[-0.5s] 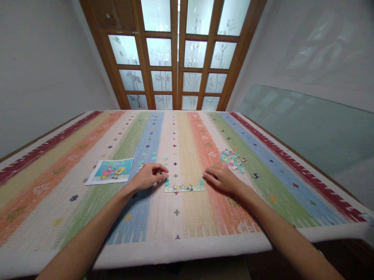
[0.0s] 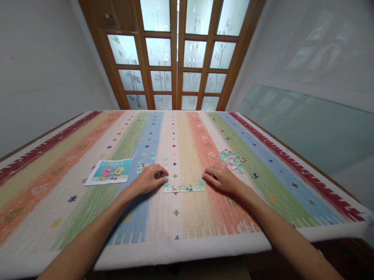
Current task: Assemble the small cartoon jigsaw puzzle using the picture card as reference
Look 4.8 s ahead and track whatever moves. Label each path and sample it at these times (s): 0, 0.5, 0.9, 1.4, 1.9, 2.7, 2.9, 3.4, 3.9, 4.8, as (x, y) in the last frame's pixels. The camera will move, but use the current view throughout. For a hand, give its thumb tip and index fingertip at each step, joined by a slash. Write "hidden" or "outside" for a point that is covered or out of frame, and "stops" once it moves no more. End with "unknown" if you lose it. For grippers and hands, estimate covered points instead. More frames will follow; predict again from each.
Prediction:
left hand: (167, 179)/(167, 178) (168, 180)/(167, 179) (168, 180)/(168, 179) (168, 178)/(167, 179) (133, 158)/(137, 157) (138, 164)/(138, 165) (137, 163)/(139, 165) (141, 164)/(141, 165) (144, 166)/(142, 168) (148, 170)/(151, 170)

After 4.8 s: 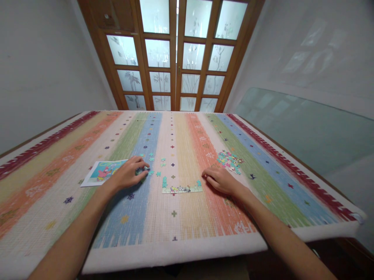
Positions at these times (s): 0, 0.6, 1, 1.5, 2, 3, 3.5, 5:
left hand: (147, 171)/(149, 170) (156, 177)/(158, 177) (148, 169)/(149, 169) (126, 162)/(133, 159) (139, 165)/(138, 164) (149, 175)/(148, 174) (144, 166)/(144, 164) (138, 165)/(140, 165)

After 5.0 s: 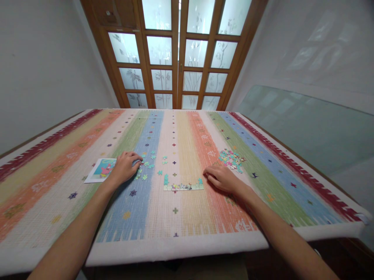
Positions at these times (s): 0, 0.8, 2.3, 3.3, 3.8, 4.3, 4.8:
left hand: (140, 162)/(142, 162) (149, 168)/(151, 167) (148, 168)/(153, 169) (133, 165)/(136, 167) (141, 169)/(144, 170) (146, 172)/(148, 172) (147, 171)/(152, 170)

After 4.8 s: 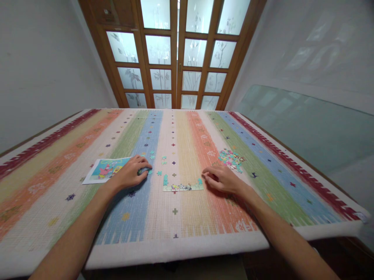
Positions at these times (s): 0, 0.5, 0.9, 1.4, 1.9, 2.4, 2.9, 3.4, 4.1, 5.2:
left hand: (146, 172)/(151, 170) (147, 174)/(150, 172) (148, 174)/(150, 172) (148, 174)/(150, 172) (149, 174)/(150, 173) (140, 167)/(142, 166) (132, 160)/(136, 159) (134, 161)/(137, 159) (148, 158)/(152, 153) (149, 159)/(152, 156)
right hand: (207, 179)/(204, 179) (207, 189)/(209, 186) (206, 189)/(209, 187) (206, 189)/(210, 187) (207, 189)/(211, 188) (206, 182)/(206, 185) (205, 177)/(205, 181) stops

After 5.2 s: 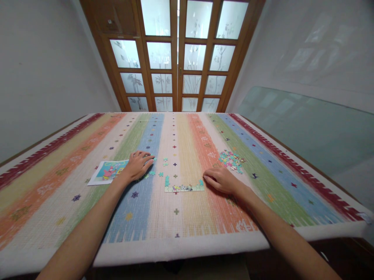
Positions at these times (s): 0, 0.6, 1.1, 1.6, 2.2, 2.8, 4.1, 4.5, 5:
turquoise jigsaw piece: (161, 174) (161, 174) (161, 174) (161, 174) (161, 174) (162, 174) (175, 171) (182, 176) (184, 175)
turquoise jigsaw piece: hidden hidden (143, 160) (155, 164) (161, 169) (162, 170) (176, 170) (183, 175) (186, 175)
left hand: (151, 161)/(154, 158) (148, 160)/(151, 158) (148, 160)/(148, 159) (153, 163)/(155, 163) (153, 170)/(156, 169) (159, 176)/(158, 176) (171, 174)/(175, 174) (181, 184)/(184, 181) (180, 185)/(185, 180)
right hand: (205, 178)/(206, 182) (205, 178)/(205, 182) (205, 178)/(206, 183) (205, 178)/(206, 183) (205, 178)/(206, 183) (205, 178)/(206, 183) (201, 177)/(199, 179) (191, 192)/(182, 185) (193, 188)/(185, 183)

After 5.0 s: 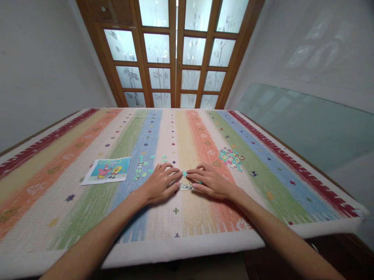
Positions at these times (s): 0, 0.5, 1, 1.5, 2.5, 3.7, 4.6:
turquoise jigsaw piece: (183, 173) (183, 173) (182, 172) (182, 174) (166, 171) stops
turquoise jigsaw piece: (185, 173) (186, 174) (186, 174) (190, 173) (203, 167) (200, 175) (200, 176)
left hand: (180, 184)/(184, 178) (182, 186)/(183, 182) (182, 185)/(183, 180) (180, 184)/(179, 183) (163, 171)/(169, 171) (165, 171)/(165, 173) (164, 172)/(165, 173)
right hand: (192, 187)/(184, 181) (191, 188)/(183, 182) (192, 187)/(185, 182) (198, 179)/(192, 177) (206, 168)/(201, 168) (202, 173)/(202, 175) (201, 175)/(201, 178)

